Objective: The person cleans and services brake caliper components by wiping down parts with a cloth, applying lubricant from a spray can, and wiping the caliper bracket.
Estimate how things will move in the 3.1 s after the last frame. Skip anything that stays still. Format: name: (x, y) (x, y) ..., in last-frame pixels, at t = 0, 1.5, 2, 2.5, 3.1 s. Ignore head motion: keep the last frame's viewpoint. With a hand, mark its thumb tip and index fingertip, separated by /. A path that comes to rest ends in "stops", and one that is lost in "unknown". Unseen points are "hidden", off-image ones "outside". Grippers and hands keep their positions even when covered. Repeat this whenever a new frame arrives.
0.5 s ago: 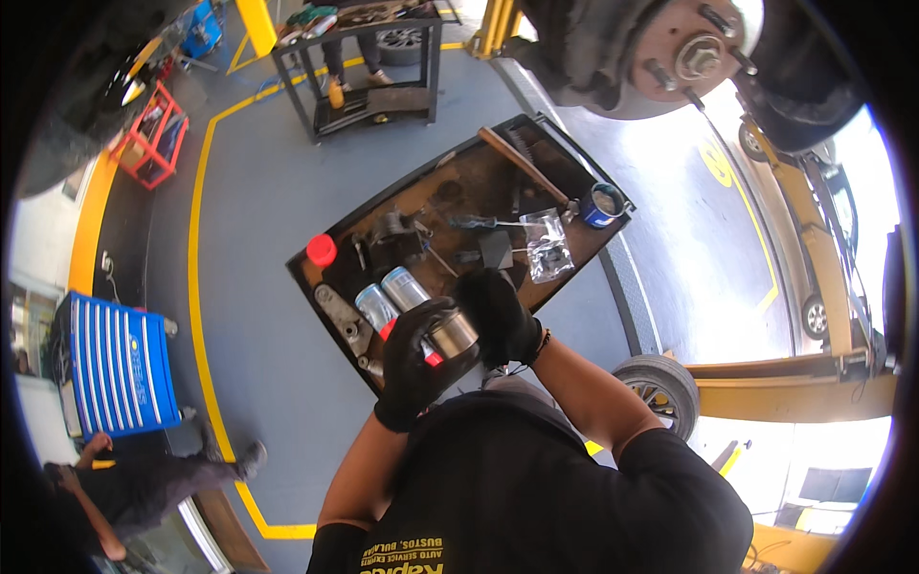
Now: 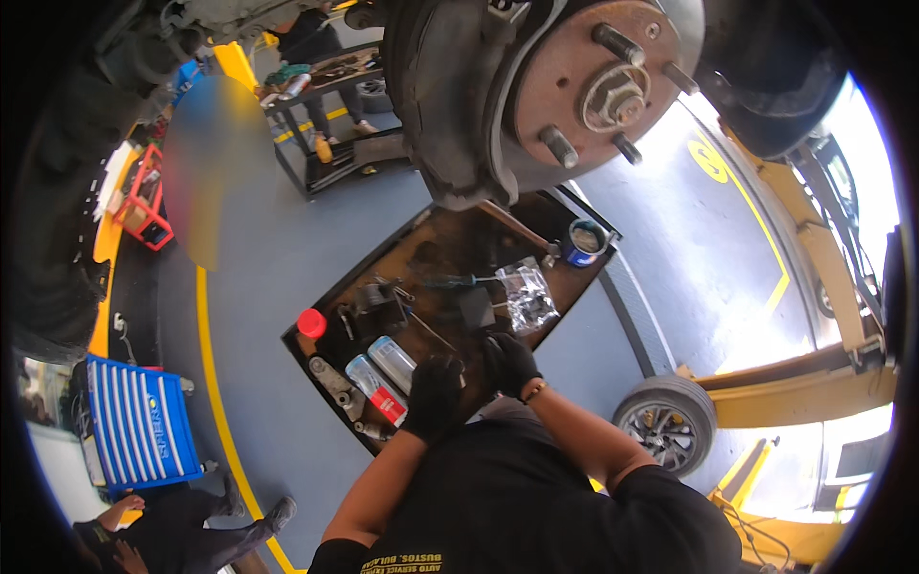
dark brake caliper body: (381, 306) (363, 329) (386, 302) (390, 303) (383, 344)
dark grey sandpaper sheet: (475, 307) (506, 320) (519, 375) (517, 369) (512, 361)
left hand: (465, 384)/(461, 363) (328, 338)/(345, 318) (309, 336)/(327, 281) (315, 365)/(319, 294) (265, 441)/(285, 346)
right hand: (482, 350)/(481, 344) (498, 338)/(489, 328) (514, 398)/(512, 381) (523, 395)/(517, 375) (530, 380)/(520, 368)

